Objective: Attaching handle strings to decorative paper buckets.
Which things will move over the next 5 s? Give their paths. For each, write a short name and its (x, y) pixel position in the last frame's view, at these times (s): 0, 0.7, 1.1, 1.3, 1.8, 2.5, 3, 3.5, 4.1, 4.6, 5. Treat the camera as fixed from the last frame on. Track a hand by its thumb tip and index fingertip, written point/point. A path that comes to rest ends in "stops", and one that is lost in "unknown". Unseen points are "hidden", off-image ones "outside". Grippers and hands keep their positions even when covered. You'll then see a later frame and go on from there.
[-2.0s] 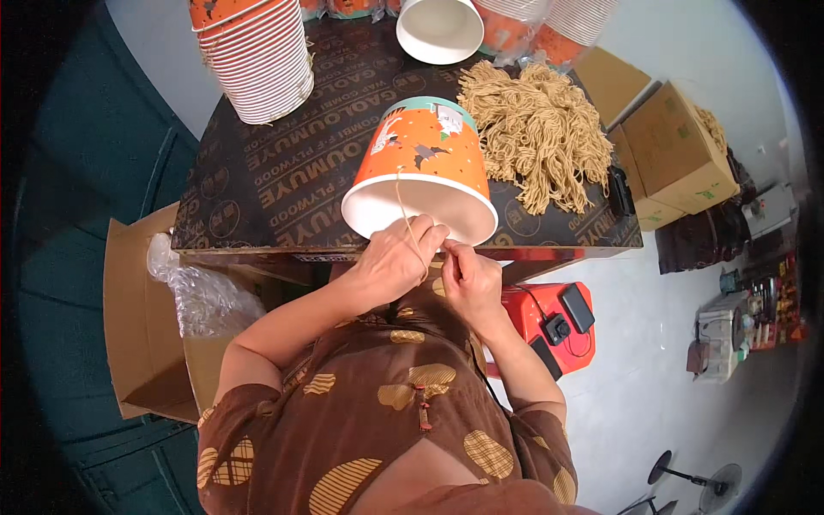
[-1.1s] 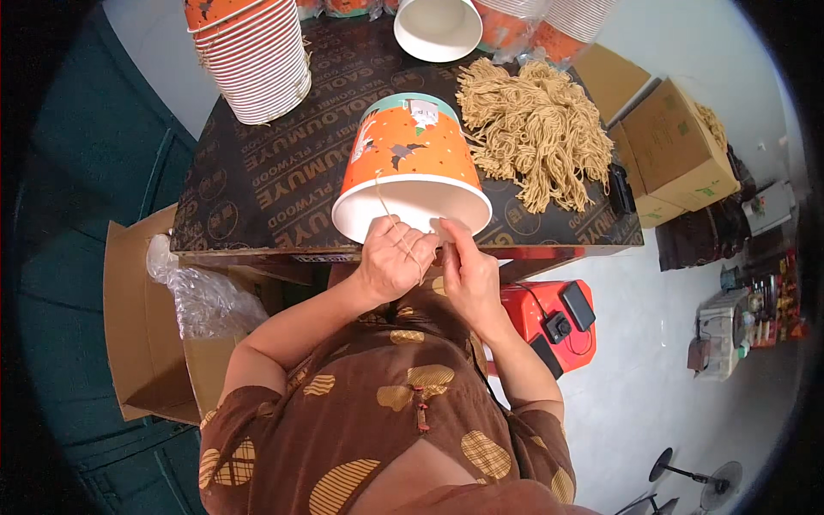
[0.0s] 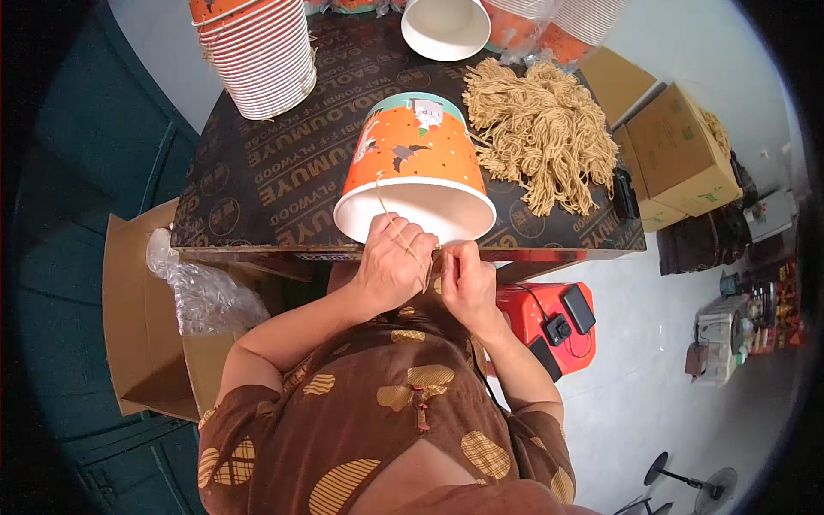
tan twine handle string: (412, 250) (425, 241) (418, 238) (412, 238) (410, 238) (412, 238) (410, 238) (409, 238) (400, 232) (403, 232) (411, 239)
left hand: (430, 247)/(428, 247) (426, 238)/(429, 229) stops
right hand: (445, 253)/(451, 252) (444, 268)/(448, 264) (504, 321)/(511, 326) (522, 363)/(529, 357) (530, 378)/(552, 356) (529, 371)/(548, 353) (528, 370)/(551, 348) (528, 371)/(552, 349) (531, 378)/(553, 356) (515, 366)/(521, 373) (472, 336)/(481, 342)

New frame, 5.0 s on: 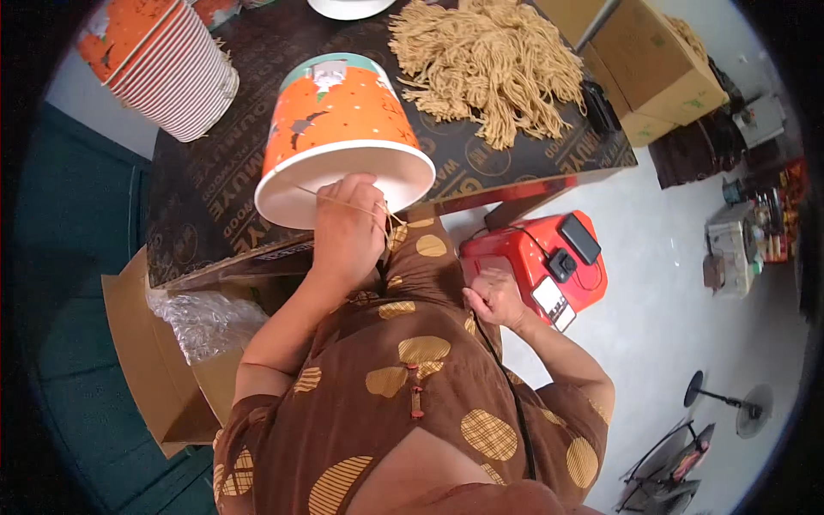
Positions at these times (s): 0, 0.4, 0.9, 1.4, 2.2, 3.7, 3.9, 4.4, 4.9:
orange Halloween paper bucket: (342, 139) (342, 139) (346, 136) (348, 138) (343, 138) (359, 136) stops
tan twine handle string: (364, 210) (368, 210) (377, 202) (377, 193) (374, 212) (383, 213) (388, 218) (385, 219) (381, 221)
left hand: (376, 203)/(376, 197) (376, 207)/(377, 198) (379, 203)/(378, 198) (379, 203)/(378, 199) (388, 198)/(399, 195) (397, 193)/(395, 193) (398, 195)/(395, 192) (395, 200)/(393, 191) (390, 206)/(389, 194)
right hand: (467, 291)/(478, 296) (421, 238)/(420, 227) (403, 228)/(402, 225) (410, 223)/(409, 222) (410, 220)/(408, 215) (393, 234)/(394, 247) (408, 231)/(410, 243) (415, 236)/(428, 220) (410, 227)/(413, 222)

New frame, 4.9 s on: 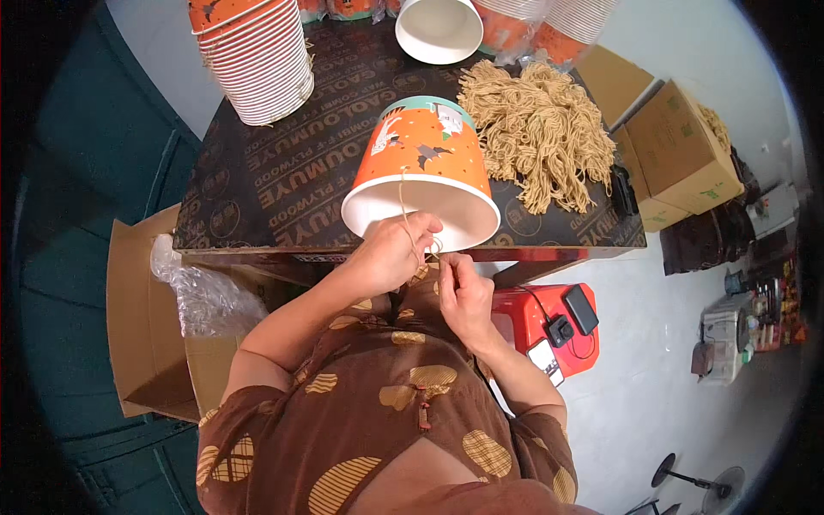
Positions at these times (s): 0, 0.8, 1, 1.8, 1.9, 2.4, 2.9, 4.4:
left hand: (429, 242)/(431, 232) (420, 243)/(418, 243) (421, 244)/(419, 242) (423, 248)/(420, 246) stops

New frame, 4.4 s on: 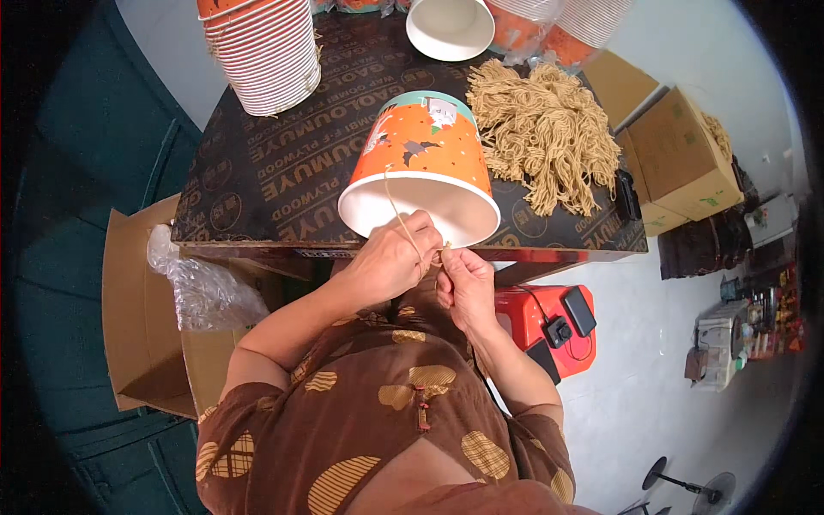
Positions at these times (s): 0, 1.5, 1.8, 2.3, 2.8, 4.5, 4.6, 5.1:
tan twine handle string: (417, 250) (434, 242) (434, 241) (430, 242) (430, 243) stops
right hand: (447, 249)/(437, 262) (442, 267)/(451, 256) (442, 261)/(447, 251) (445, 259)/(442, 261) (444, 251)/(436, 260) stops

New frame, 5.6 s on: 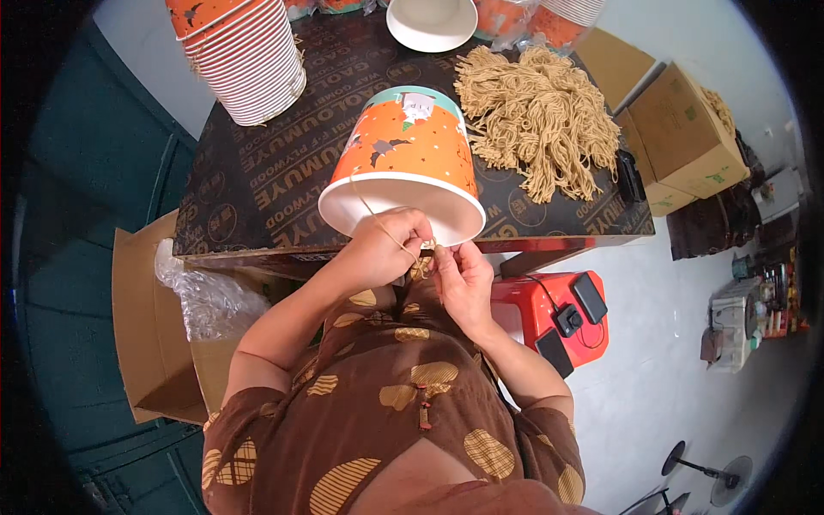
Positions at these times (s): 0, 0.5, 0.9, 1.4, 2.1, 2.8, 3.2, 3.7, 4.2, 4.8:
orange Halloween paper bucket: (404, 166) (404, 166) (406, 166) (406, 168) (405, 166) (393, 172) (408, 174) (146, 92) hidden outside
tan twine handle string: (408, 251) (410, 260) (412, 265) (421, 269) (417, 257) (387, 256) (387, 256) (220, 195) hidden hidden
left hand: (413, 240)/(421, 238) (420, 246)/(419, 241) (417, 245)/(417, 241) (416, 244)/(416, 244) (420, 237)/(420, 235) (325, 294)/(327, 233) (385, 198)/(427, 80) (154, 161)/(107, 60) unknown
right hand: (439, 247)/(434, 255) (437, 249)/(436, 261) (440, 268)/(437, 269) (449, 272)/(442, 267) (453, 275)/(445, 266) (523, 206)/(516, 201) stops

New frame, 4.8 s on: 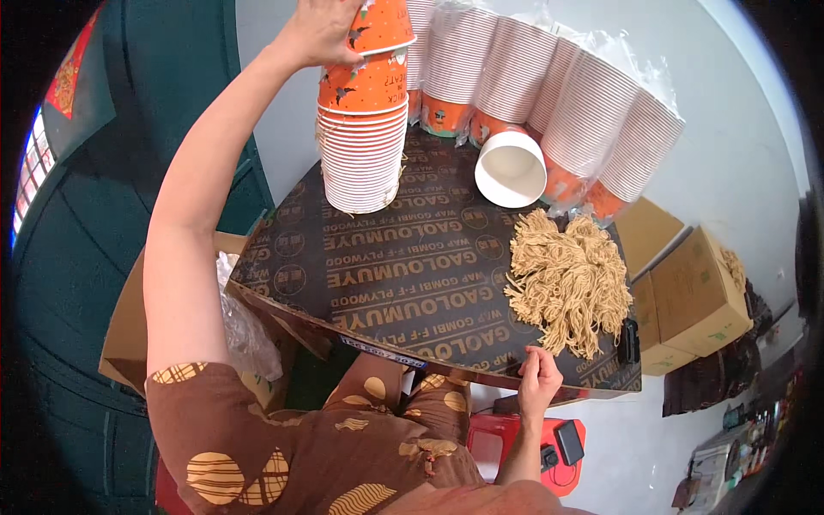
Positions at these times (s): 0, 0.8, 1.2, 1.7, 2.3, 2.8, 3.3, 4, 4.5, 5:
orange Halloween paper bucket: (369, 21) (366, 71) stops
orange Halloween paper bucket: (511, 169) (511, 169) (511, 169) (511, 169) (512, 170) (511, 169) (511, 178) (521, 198) (463, 234) (463, 288)
left hand: (377, 57)/outside (381, 59)/(377, 25) (404, 72)/(401, 35) (482, 155)/(478, 149) (492, 147)/(491, 141) (484, 150)/(481, 146) (484, 166)/(495, 149) (493, 175)/(486, 170) (437, 216)/(429, 211) (424, 255)/(411, 257)
right hand: (533, 353)/(527, 350) (532, 354)/(527, 351) (531, 354)/(526, 351) (529, 355)/(524, 351) (527, 356)/(522, 352) (525, 356)/(522, 353) (524, 356)/(522, 351) (523, 356)/(520, 351) (525, 352)/(522, 349) (519, 357)/(509, 353)

